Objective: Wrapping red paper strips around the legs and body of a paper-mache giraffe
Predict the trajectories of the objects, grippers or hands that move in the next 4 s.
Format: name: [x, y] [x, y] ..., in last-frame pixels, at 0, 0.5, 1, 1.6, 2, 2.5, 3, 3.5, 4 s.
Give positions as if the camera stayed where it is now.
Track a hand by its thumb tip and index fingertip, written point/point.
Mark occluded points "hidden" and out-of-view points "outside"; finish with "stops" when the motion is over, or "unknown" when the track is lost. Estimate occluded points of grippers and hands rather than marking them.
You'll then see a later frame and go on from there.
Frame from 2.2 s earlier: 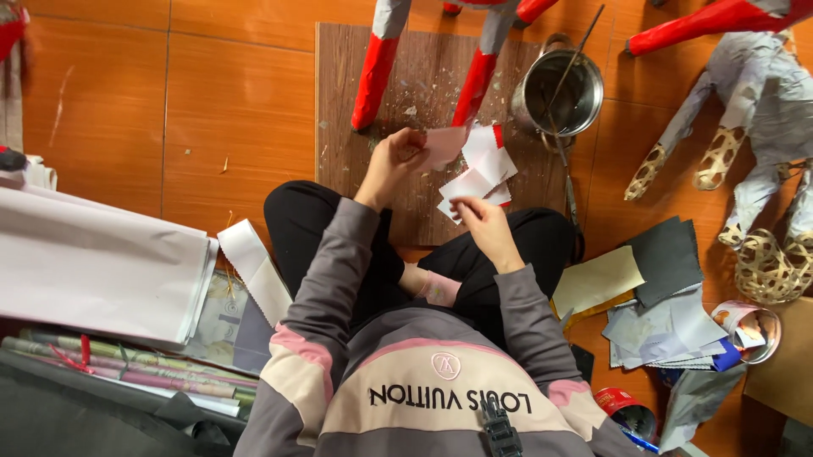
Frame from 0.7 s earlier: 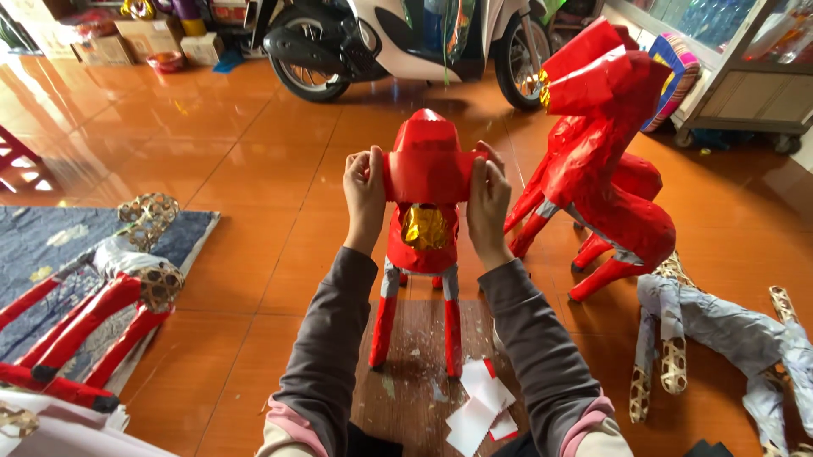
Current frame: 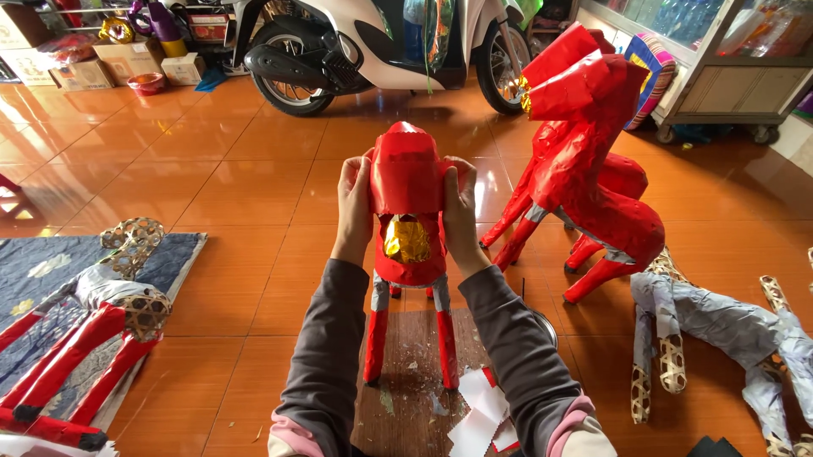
short red paper strip with white back: [476, 429] [476, 429] [476, 429] [476, 429] [476, 429] [476, 429] [470, 429] [429, 453] [421, 428]
left hand: [364, 155]/[369, 164] [373, 159]/[386, 148] [355, 189]/[370, 166] [356, 427]/[363, 416] [356, 415]/[366, 408] [359, 416]/[368, 409] [368, 422]/[376, 416] [425, 453]/[430, 452] [417, 441]/[410, 417]
right hand: [453, 163]/[447, 168] [450, 160]/[438, 151] [464, 185]/[447, 164] outside/[430, 455] [421, 449]/[425, 420] [415, 448]/[402, 437] [469, 456]/[463, 419] outside/[430, 448] [537, 381]/[532, 358]

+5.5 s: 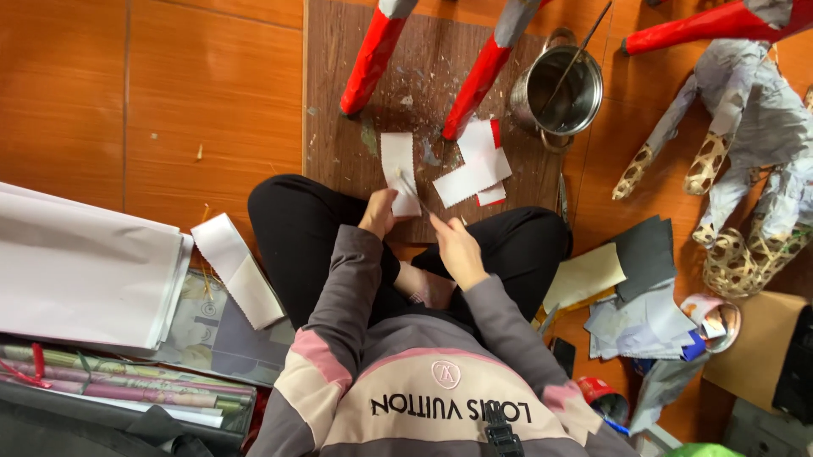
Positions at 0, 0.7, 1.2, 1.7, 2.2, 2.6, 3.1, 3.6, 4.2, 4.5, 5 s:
short red paper strip with white back: [400, 173] [398, 171] [399, 170] [395, 169] [396, 172] [432, 149] [468, 147] outside hidden outside outside
small glue brush: [418, 201] [422, 178] [412, 181] [436, 174] [462, 166] hidden hidden hidden hidden hidden hidden
left hand: [398, 188]/[393, 186] [396, 182]/[386, 186] [396, 183]/[388, 186] [395, 182]/[386, 185] [395, 180]/[401, 177] [420, 155]/[429, 155] [445, 147]/[433, 102] unknown
right hand: [438, 231]/[431, 216] [446, 215]/[438, 196] [438, 218]/[429, 201] [441, 196]/[428, 172] [468, 197]/[464, 172] [553, 133]/[568, 94] [531, 154]/[522, 159] outside unknown

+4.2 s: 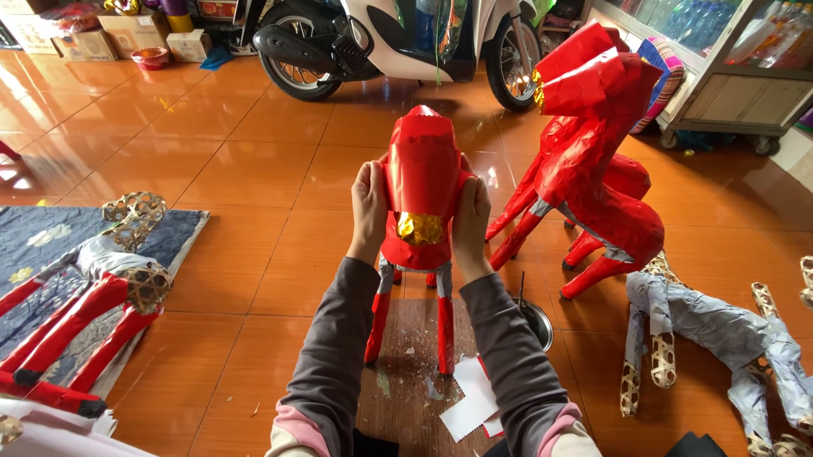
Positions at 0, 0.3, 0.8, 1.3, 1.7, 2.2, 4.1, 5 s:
red paper-mache animal with gold muzzle: [418, 216] [418, 216] [418, 216] [418, 216] [418, 216] [418, 216] hidden [424, 234]
short red paper strip with white back: [420, 188] [420, 190] [420, 190] [422, 191] [423, 194] [421, 190] hidden [426, 218]
left hand: [376, 157]/[387, 178] [378, 160]/[383, 168] [376, 165]/[389, 147] [383, 189]/[382, 158] [390, 191]/[386, 166] [354, 211]/[369, 188] [339, 386]/[343, 383] [422, 454]/[388, 402]
right hand: [474, 162]/[458, 190] [469, 173]/[455, 191] [466, 183]/[466, 172] [461, 201]/[464, 170] [456, 207]/[464, 178] [467, 242]/[467, 215] unknown

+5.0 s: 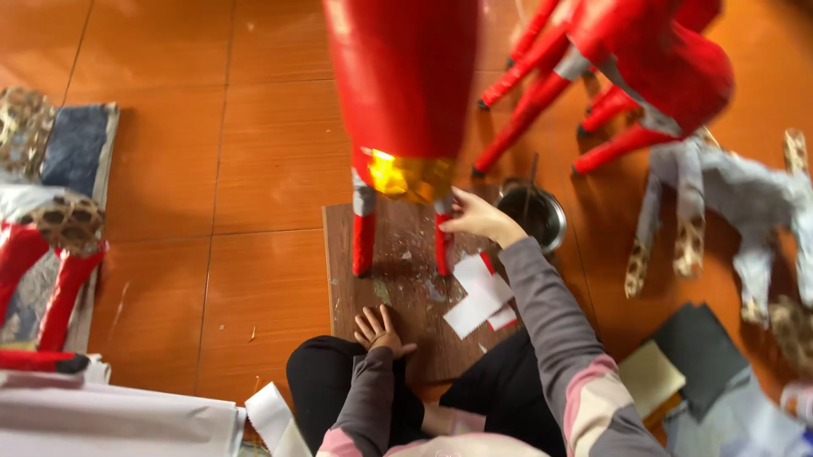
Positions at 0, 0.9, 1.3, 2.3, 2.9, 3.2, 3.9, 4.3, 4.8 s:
red paper-mache animal with gold muzzle: [404, 127] outside [394, 96] stops
gray unfinished animal frame with two red legs: hidden hidden hidden hidden outside outside [130, 320] [269, 266] [296, 229]
left hand: [422, 351]/[382, 305] [410, 344]/[374, 300] [409, 347]/[374, 302] [193, 417]/[142, 431] outside outside unknown
right hand: [436, 234]/[439, 198] [392, 69]/[408, 55] [390, 249]/[383, 241] [399, 346]/[397, 336] [312, 400]/[305, 396] [321, 388]/[313, 387] [322, 401]/[312, 396] [414, 397]/[409, 389] [421, 393]/[420, 385]

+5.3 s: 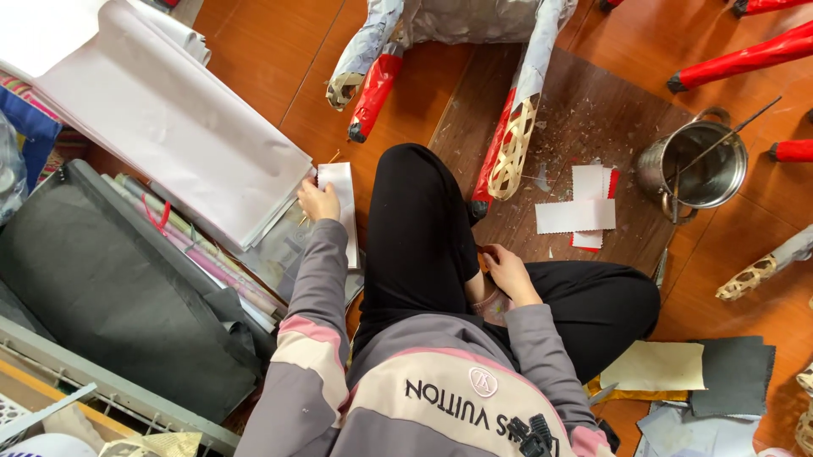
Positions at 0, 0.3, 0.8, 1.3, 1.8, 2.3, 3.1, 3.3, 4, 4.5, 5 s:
long red paper strip with white back: [339, 209] [342, 208] [457, 224] [546, 320] [541, 340] [558, 384] [533, 341] stops
dark gray paper sheet: [730, 376] [730, 376] [730, 376] [730, 376] [730, 376] [730, 376] [730, 376] [724, 380] [789, 430] [654, 308] [617, 283]
small stack of dark gray paper sheets: hidden hidden hidden hidden hidden hidden hidden hidden [794, 437] [671, 320] [638, 298]
left hand: [330, 183]/[314, 181] [332, 182]/[326, 181] [466, 305]/[486, 304] [523, 279]/[545, 278] [549, 317]/[554, 318] [550, 341]/[559, 333] [497, 156]/[506, 166] [520, 144]/[531, 157] [496, 175]/[515, 185] [600, 286]/[601, 274] [600, 299]/[597, 281]
right hand: [484, 253]/[484, 247] [480, 255]/[480, 248] [500, 271]/[463, 235] [608, 331]/[578, 297] [604, 345]/[549, 312] [645, 455]/outside [704, 393]/[707, 413] [688, 403]/[693, 407] outside [640, 349]/[641, 339] [604, 331]/[610, 325]

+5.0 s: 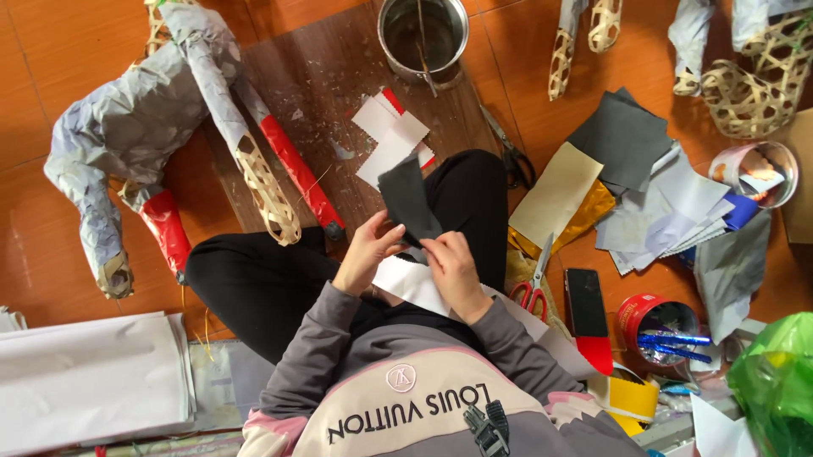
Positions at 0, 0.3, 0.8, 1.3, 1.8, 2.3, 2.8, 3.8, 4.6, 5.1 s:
dark gray paper sheet: [406, 201] [396, 209] [389, 227] [373, 261] [336, 263] [315, 257] [301, 245] [288, 230] [306, 223] [312, 223]
small stack of dark gray paper sheets: [414, 204] [414, 205] [390, 201] [525, 158] [487, 156] stops
left hand: [406, 225]/[403, 209] [394, 223]/[394, 220] [402, 224]/[393, 220] [364, 233]/[362, 225] [314, 249]/[317, 242] [279, 257]/[287, 246] [264, 239]/[285, 233] [297, 230]/[287, 219] [285, 196]/[271, 181] [289, 199]/[275, 198]
right hand: [424, 248]/[422, 240] [427, 240]/[434, 238] [414, 247]/[412, 228] [543, 191]/[572, 175] [363, 243]/[361, 229] [334, 231]/[336, 215] [320, 256]/[307, 213] [274, 223]/[271, 217] [279, 192]/[272, 197] [305, 229]/[329, 240]

